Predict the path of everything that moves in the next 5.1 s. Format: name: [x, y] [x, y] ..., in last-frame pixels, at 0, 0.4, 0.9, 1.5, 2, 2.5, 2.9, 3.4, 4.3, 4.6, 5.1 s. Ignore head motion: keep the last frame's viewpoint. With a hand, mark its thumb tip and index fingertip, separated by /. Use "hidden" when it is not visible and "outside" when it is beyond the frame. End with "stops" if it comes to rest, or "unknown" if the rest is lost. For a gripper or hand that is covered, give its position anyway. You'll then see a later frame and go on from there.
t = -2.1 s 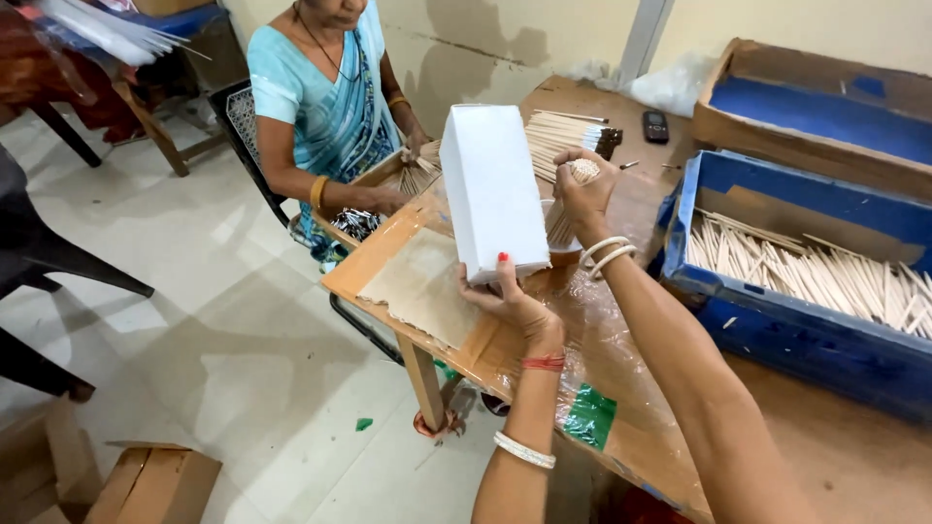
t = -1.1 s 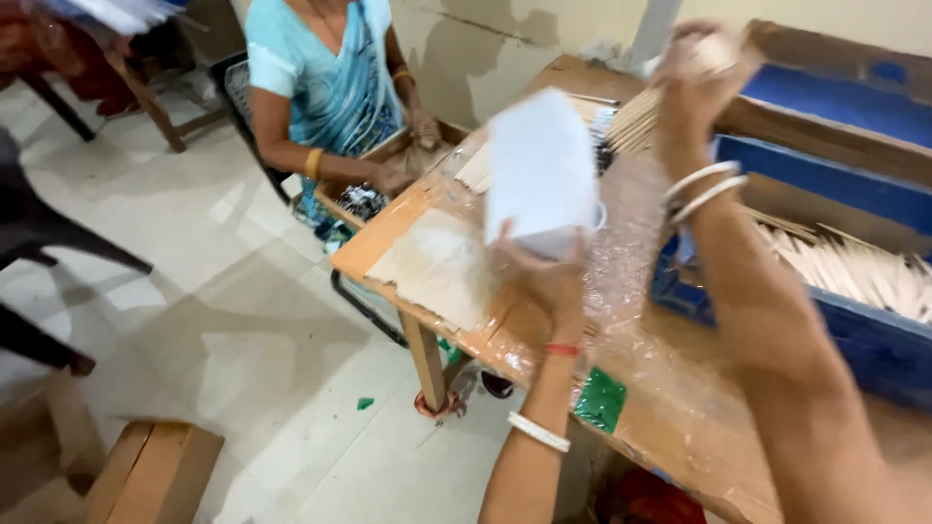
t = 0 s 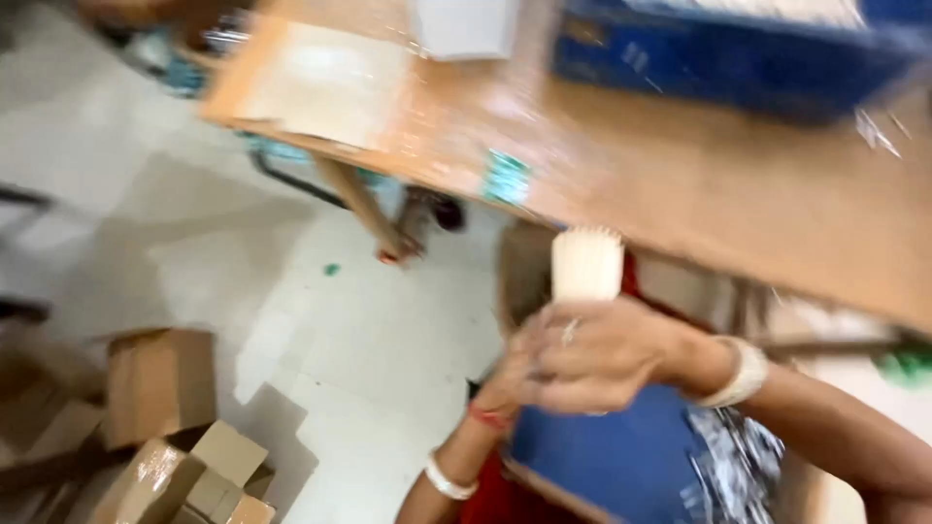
bundle of wooden sticks: [587, 291] [608, 448] [605, 513] [603, 504] [612, 505] [614, 506] [627, 499] [604, 466] [628, 489] [607, 468] [616, 499]
small black-bristled brush: hidden hidden hidden hidden [768, 508] [779, 512] [746, 513] [700, 471] stops
small black-bristled brush: hidden hidden hidden hidden hidden hidden hidden hidden [683, 499] [608, 429] [608, 429]
left hand: [552, 330]/[569, 321] [616, 466]/[623, 463] [627, 517]/[625, 498] outside/[621, 506] outside/[634, 507] outside/[634, 517] outside/[649, 505] [622, 503]/[608, 484] [644, 522]/[644, 488] [612, 483]/[616, 463] outside/[639, 509]
right hand: [544, 381]/[541, 376] [593, 522]/[586, 521] outside [729, 507]/[721, 489] [722, 502]/[714, 485] [726, 514]/[712, 499] [697, 510]/[681, 504] [711, 446]/[718, 438] [683, 498]/[676, 488] [710, 475]/[703, 455] [707, 500]/[697, 490]

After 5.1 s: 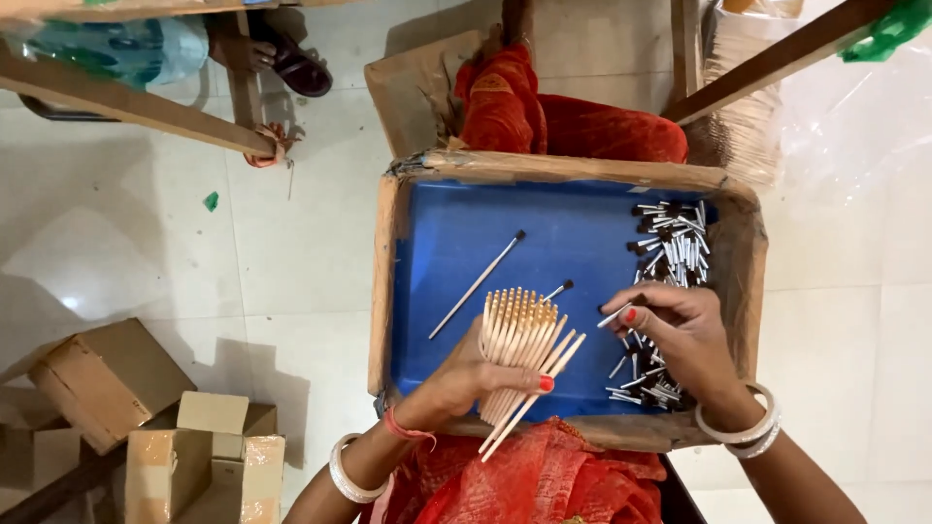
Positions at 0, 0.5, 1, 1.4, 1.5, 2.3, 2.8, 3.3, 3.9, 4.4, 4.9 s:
bundle of wooden sticks: [517, 349] [525, 343] [498, 318] [522, 351] [524, 352] [576, 77] [677, 125] [612, 46] [593, 90] [593, 217] [544, 335]
small black-bristled brush: [617, 313] [592, 336] [498, 295] stops
small black-bristled brush: hidden hidden hidden hidden [628, 305] [624, 293] [611, 298] [604, 305] [610, 306] [651, 311] [669, 294]
left hand: [549, 384]/[545, 350] [551, 386]/[545, 358] [533, 350]/[525, 330] [546, 373]/[533, 335] [544, 374]/[542, 336] [616, 77]/[616, 45] [687, 158]/[686, 156] [622, 60]/[610, 48] [611, 118]/[616, 113] [621, 247]/[635, 190] [566, 369]/[569, 329]
right hand: [621, 314]/[611, 308] [607, 325]/[593, 327] [622, 306]/[622, 286] [632, 314]/[634, 299] [637, 311]/[633, 293] [635, 300]/[633, 292] [623, 306]/[619, 300] [610, 315]/[608, 307] [610, 318]/[607, 309] [639, 323]/[650, 320] [673, 296]/[666, 281]

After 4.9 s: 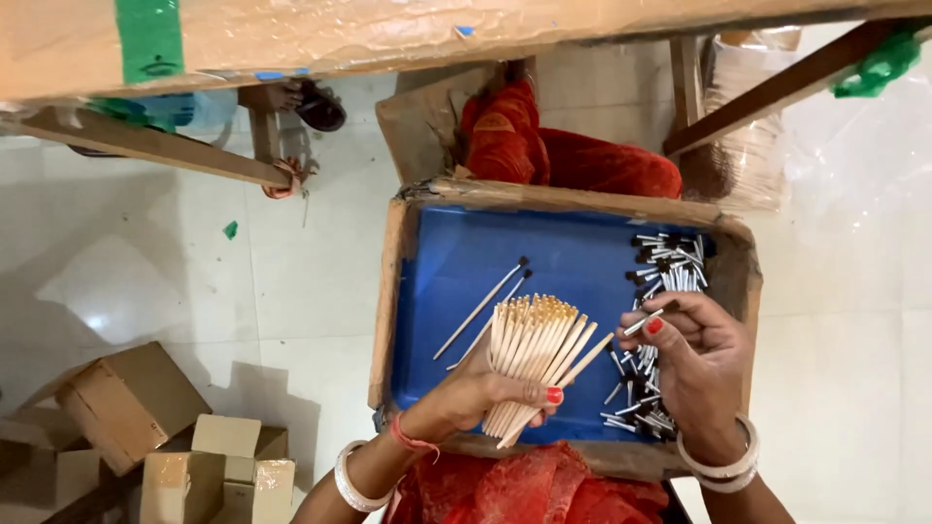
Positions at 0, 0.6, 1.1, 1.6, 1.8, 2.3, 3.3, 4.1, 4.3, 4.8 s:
bundle of wooden sticks: [532, 358] [540, 352] [493, 317] [523, 354] [526, 362] [524, 361] [512, 344] [532, 350] [524, 346] [519, 337]
small black-bristled brush: [647, 319] [606, 327] [531, 290] stops
small black-bristled brush: hidden hidden hidden hidden [644, 321] [613, 343] [536, 302] stops
small black-bristled brush: hidden hidden hidden hidden hidden hidden hidden [591, 339] [586, 304] [557, 294]
left hand: [553, 392]/[557, 351] [551, 394]/[553, 359] [515, 350]/[509, 330] [546, 388]/[543, 351] [545, 393]/[548, 354] [540, 391]/[543, 351] [538, 382]/[523, 322] [549, 379]/[548, 339] [514, 352]/[517, 322] [552, 376]/[538, 314]
right hand: [657, 318]/[650, 303] [621, 329]/[621, 320] [623, 313]/[635, 297] [633, 327]/[634, 309] [643, 337]/[636, 315] [630, 347]/[619, 332] [632, 314]/[628, 296] [613, 336]/[612, 324] [635, 311]/[633, 284] [650, 315]/[656, 302]

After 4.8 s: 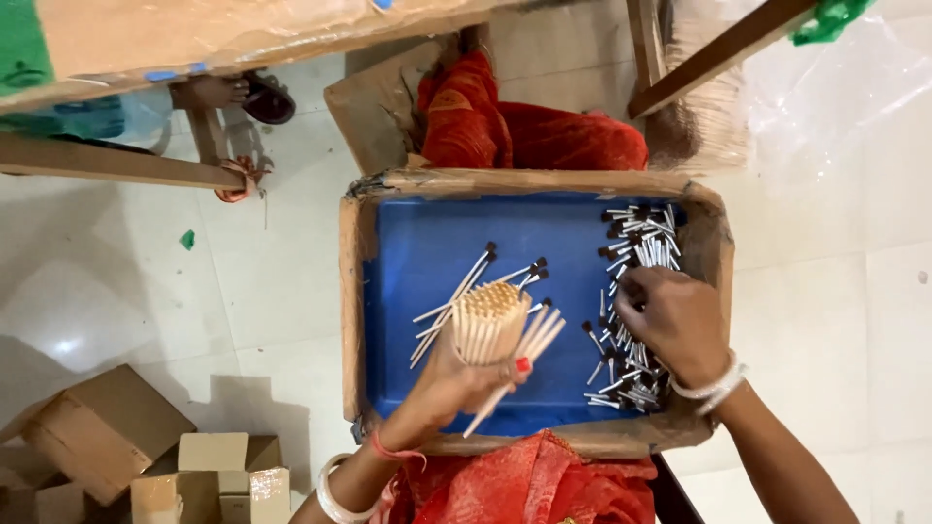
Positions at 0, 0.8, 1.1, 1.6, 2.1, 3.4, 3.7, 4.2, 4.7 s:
bundle of wooden sticks: [489, 327] [503, 350] [518, 352] [469, 325] [507, 340] [499, 349] [500, 350] [496, 348] [489, 339]
small black-bristled brush: hidden [605, 320] [572, 325] hidden hidden hidden hidden hidden hidden
small black-bristled brush: hidden hidden hidden hidden hidden [598, 322] [584, 334] [588, 332] [571, 343]
left hand: [524, 365]/[507, 302] [533, 383]/[531, 347] [513, 367]/[521, 335] [507, 356]/[498, 328] [536, 373]/[532, 352] [528, 375]/[524, 342] [527, 376]/[522, 335] [525, 376]/[517, 331] [525, 377]/[514, 335]
right hand: [622, 292]/[627, 279] [614, 318]/[609, 307] [584, 325]/[578, 318] [632, 266]/[650, 250] [627, 286]/[639, 274] [612, 320]/[603, 306] [597, 328]/[591, 317] [614, 322]/[608, 308] [592, 332]/[593, 323]

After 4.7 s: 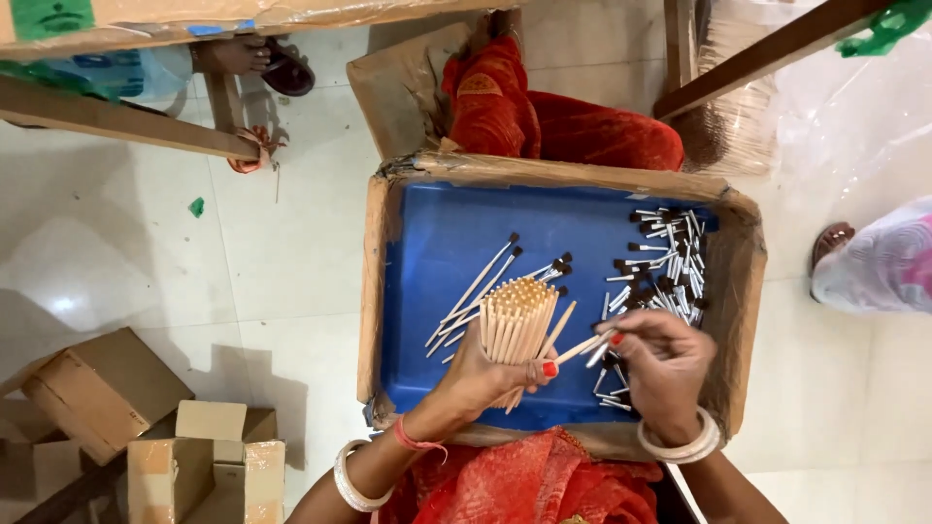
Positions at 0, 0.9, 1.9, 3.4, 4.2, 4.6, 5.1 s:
bundle of wooden sticks: [517, 329] [521, 337] [528, 348] [502, 340] [538, 354] stops
small black-bristled brush: [600, 339] [562, 301] hidden hidden hidden hidden hidden
small black-bristled brush: hidden [599, 323] [563, 306] hidden hidden hidden hidden
small black-bristled brush: hidden hidden hidden hidden [670, 315] [639, 328] [608, 308]
left hand: [553, 370]/[542, 327] [501, 359]/[513, 325] [521, 344]/[521, 319] [535, 366]/[533, 344] [559, 389]/[553, 358] [558, 390]/[548, 373] [531, 361]/[536, 327]
right hand: [622, 330]/[624, 321] [621, 315]/[631, 277] [603, 292]/[614, 242] [664, 296]/[671, 285] [672, 319]/[660, 309] [655, 324]/[646, 312] [648, 309]/[646, 282]

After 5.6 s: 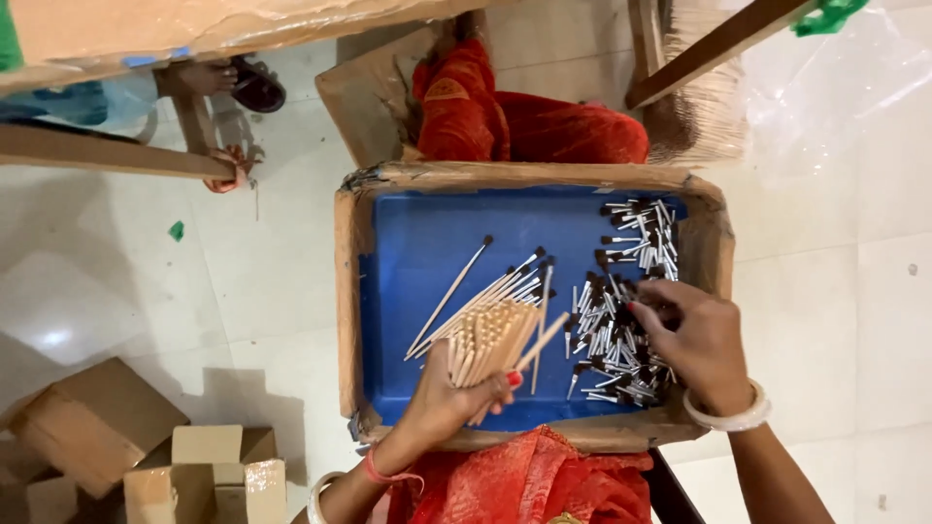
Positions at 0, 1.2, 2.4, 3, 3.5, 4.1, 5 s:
bundle of wooden sticks: [489, 346] [507, 378] [495, 357] [491, 358] [493, 344] [490, 347] [491, 355]
left hand: [510, 378]/[511, 355] [506, 366]/[498, 344] [529, 386]/[530, 366] [488, 368]/[496, 330] [525, 374]/[518, 356] [525, 374]/[522, 348] [519, 382]/[518, 354]
right hand: [635, 307]/[639, 287] [588, 319]/[579, 295] [624, 332]/[618, 316] [611, 266]/[612, 247] [619, 286]/[612, 265] [614, 280]/[615, 270] [604, 310]/[598, 294]

